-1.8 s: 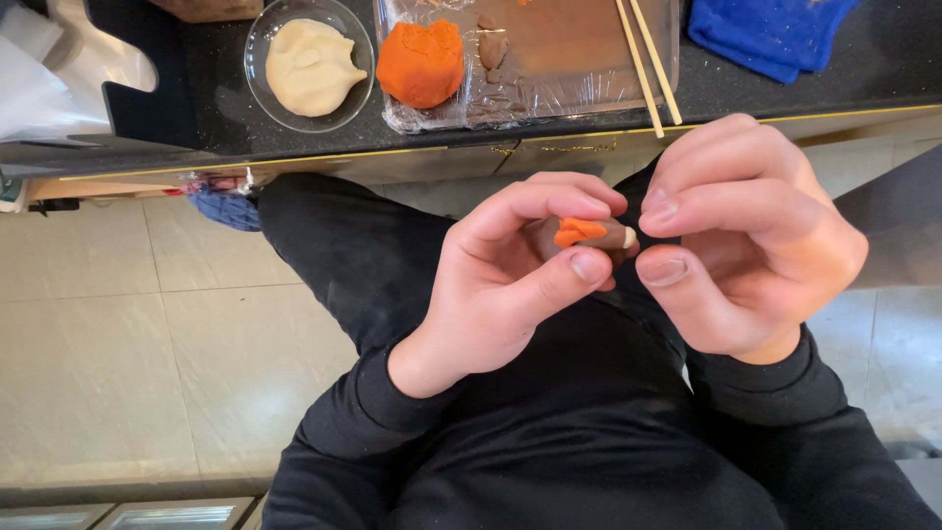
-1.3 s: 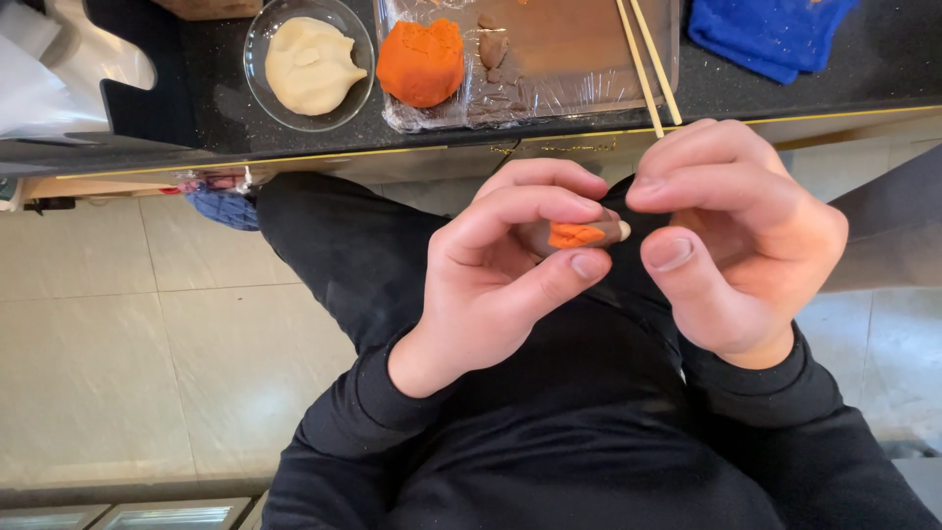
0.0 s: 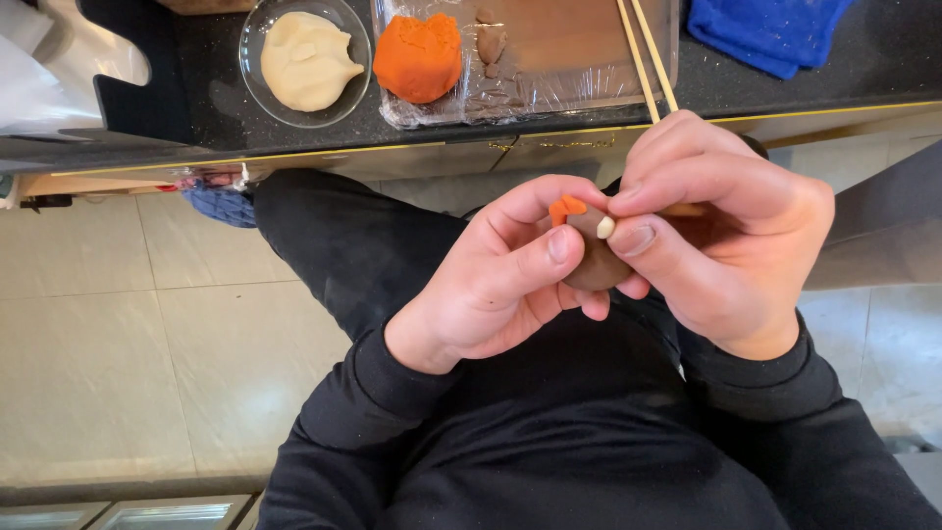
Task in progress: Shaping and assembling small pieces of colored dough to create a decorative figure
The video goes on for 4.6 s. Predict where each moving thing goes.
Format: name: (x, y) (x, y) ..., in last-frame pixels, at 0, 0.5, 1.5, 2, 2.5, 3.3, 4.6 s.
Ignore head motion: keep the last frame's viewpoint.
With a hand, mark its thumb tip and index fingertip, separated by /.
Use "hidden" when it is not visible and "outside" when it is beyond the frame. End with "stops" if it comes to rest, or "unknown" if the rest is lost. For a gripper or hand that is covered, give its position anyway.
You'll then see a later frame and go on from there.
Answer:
brown dough bird figure with orange crest: (593, 243) (581, 220) (582, 228) (582, 231) (586, 234) (579, 219) (532, 253)
left hand: (569, 243)/(601, 201) (587, 249)/(588, 203) (590, 257)/(583, 213) (601, 257)/(587, 211) (608, 257)/(596, 208) (594, 248)/(591, 202) (504, 263)/(531, 219)
right hand: (611, 220)/(622, 210) (619, 227)/(629, 205) (641, 240)/(637, 203) (639, 223)/(635, 213) (660, 214)/(643, 204) (639, 217)/(624, 203) (654, 61)/(622, 53)

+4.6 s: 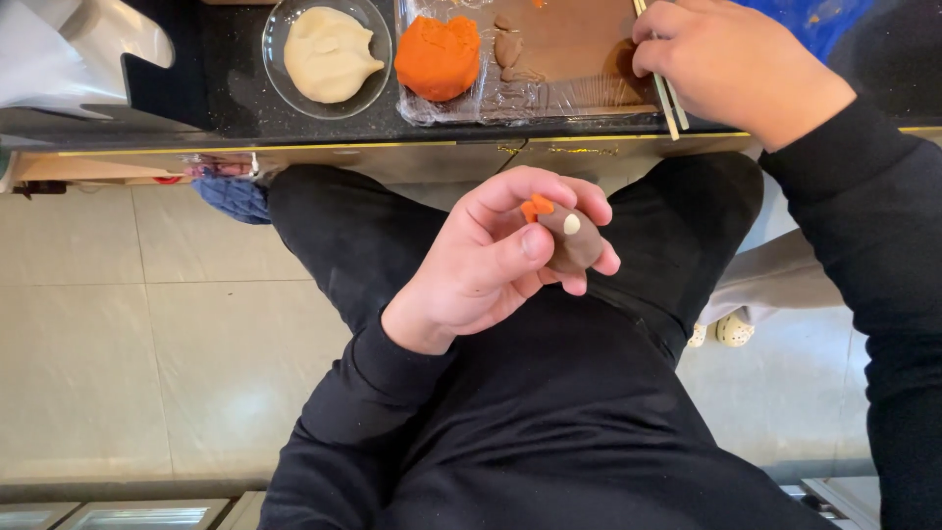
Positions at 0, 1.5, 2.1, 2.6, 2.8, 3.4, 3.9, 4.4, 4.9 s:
brown dough bird figure with orange crest: (568, 234) (548, 232) (574, 238) (592, 243) stops
wooden skewer: (667, 74) (679, 21) (813, 155) (793, 309) (785, 305) (769, 307) (767, 310) stops
left hand: (541, 242)/(568, 202) (523, 237)/(550, 204) (555, 242)/(582, 214) (583, 251)/(607, 220) stops
right hand: (669, 74)/(638, 65) (652, 42)/(646, 15) (816, 134)/(775, 134) (777, 310)/(728, 264) (766, 302)/(717, 266) (740, 300)/(701, 263) (732, 297)/(693, 261) (717, 292)/(686, 259) (716, 291)/(688, 263)

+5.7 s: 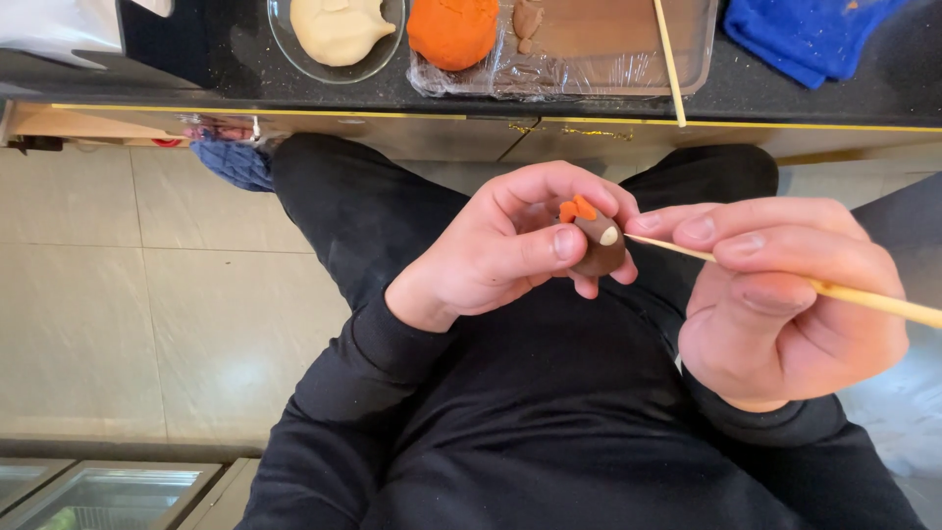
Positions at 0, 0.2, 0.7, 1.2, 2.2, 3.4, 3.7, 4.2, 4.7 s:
wooden skewer: (807, 284) (803, 283) (801, 285) (800, 285) (803, 292) (778, 314) stops
right hand: (793, 286)/(744, 244) (790, 285)/(738, 244) (781, 285)/(720, 244) (773, 282)/(715, 246) (786, 298)/(727, 254) (746, 306)/(705, 265) (738, 304)/(699, 263) (726, 295)/(694, 263) (731, 297)/(700, 263)

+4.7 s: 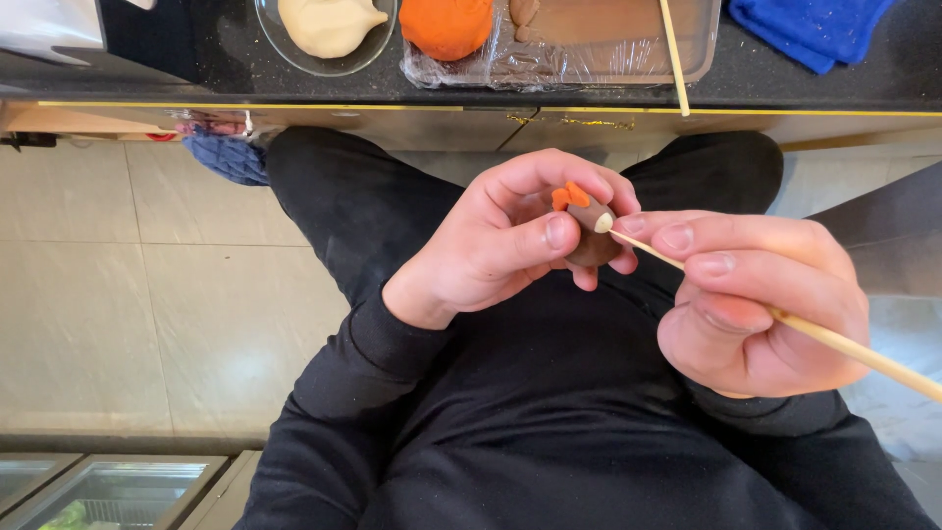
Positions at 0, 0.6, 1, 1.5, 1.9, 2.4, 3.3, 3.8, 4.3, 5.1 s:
brown dough bird figure with orange crest: (590, 227) (588, 228) (587, 229) (584, 232) (583, 233) (583, 233) (541, 160) (525, 131) (532, 115) (569, 48)
wooden skewer: (786, 317) (783, 315) (782, 316) (782, 316) (784, 312) (781, 310) (791, 101) (731, 77) (691, 61) (693, 26)
left hand: (570, 232)/(608, 201) (568, 232)/(607, 201) (567, 235)/(603, 204) (563, 237)/(603, 206) (562, 239)/(599, 208) (563, 239)/(599, 208) (558, 183)/(566, 146) (551, 159)/(547, 77) (555, 131)/(542, 67) (588, 73)/(565, 14)
right hand: (738, 301)/(705, 263) (744, 303)/(703, 262) (744, 303)/(706, 268) (749, 311)/(707, 268) (755, 309)/(719, 267) (745, 303)/(710, 267) (751, 31)/(744, 17) unknown

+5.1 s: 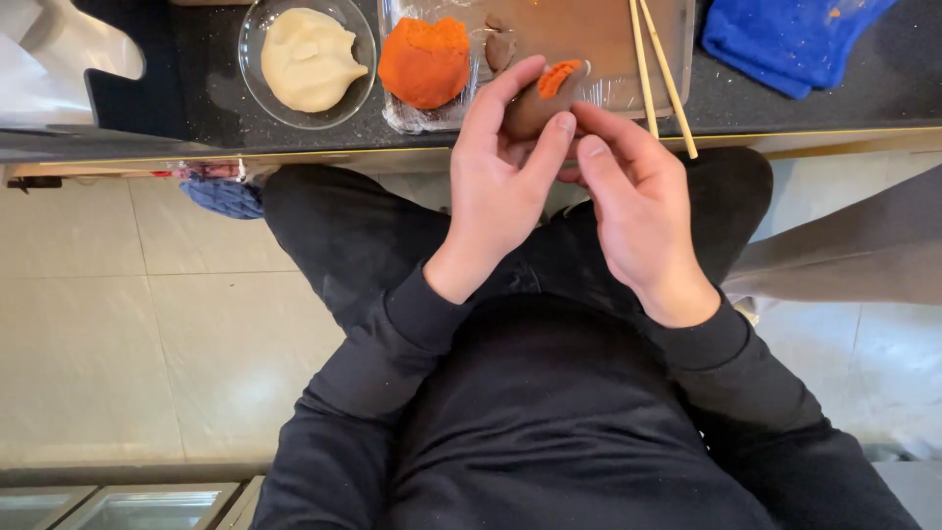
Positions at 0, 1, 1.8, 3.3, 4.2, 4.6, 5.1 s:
brown dough bird figure with orange crest: (543, 100) (567, 43) (565, 39) (576, 31) stops
left hand: (564, 121)/(538, 65) (479, 173)/(480, 150) (484, 76)/(476, 88) (540, 200)/(532, 171) (482, 171)/(503, 155) (440, 168)/(447, 140) (477, 168)/(468, 144)
right hand: (587, 143)/(576, 105) (553, 71)/(547, 17) (563, 67)/(545, 6) (545, 197)/(546, 186) (587, 145)/(579, 154) (511, 83)/(504, 73) (496, 177)/(483, 161)

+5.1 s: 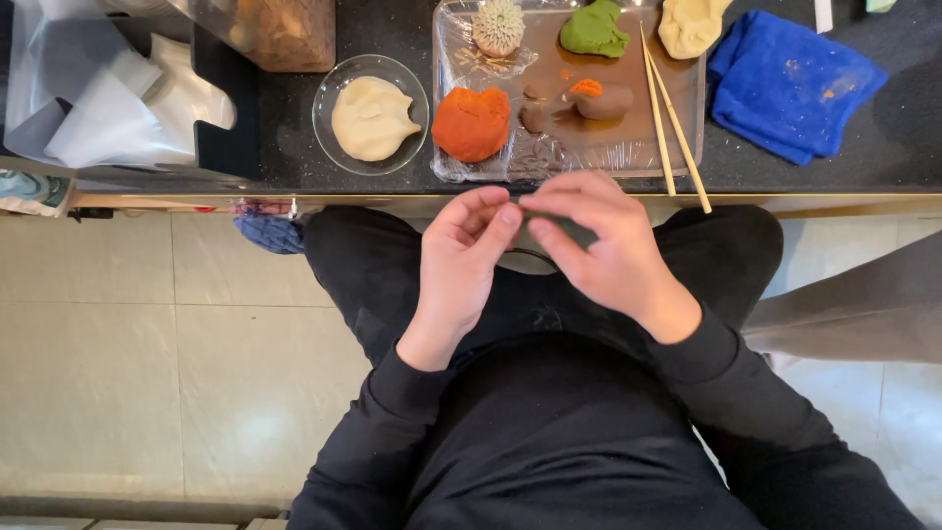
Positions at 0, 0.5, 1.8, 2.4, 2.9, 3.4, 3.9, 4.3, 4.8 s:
tiny brown dough piece: (518, 205) (583, 236) (669, 257) (653, 272) (638, 286) (636, 285) (635, 292) hidden hidden
left hand: (513, 211)/(505, 190) (579, 247)/(581, 219) (587, 259)/(603, 247) (630, 293)/(640, 267) (630, 292)/(645, 279) (626, 295)/(639, 281) (628, 302)/(638, 288) stops
right hand: (533, 219)/(522, 205) (603, 242)/(601, 246) (649, 262)/(650, 235) (642, 271)/(630, 261) (648, 293)/(643, 268) (646, 282)/(645, 272) (638, 286)/(634, 278) (639, 289)/(640, 290) (636, 291)/(634, 283)

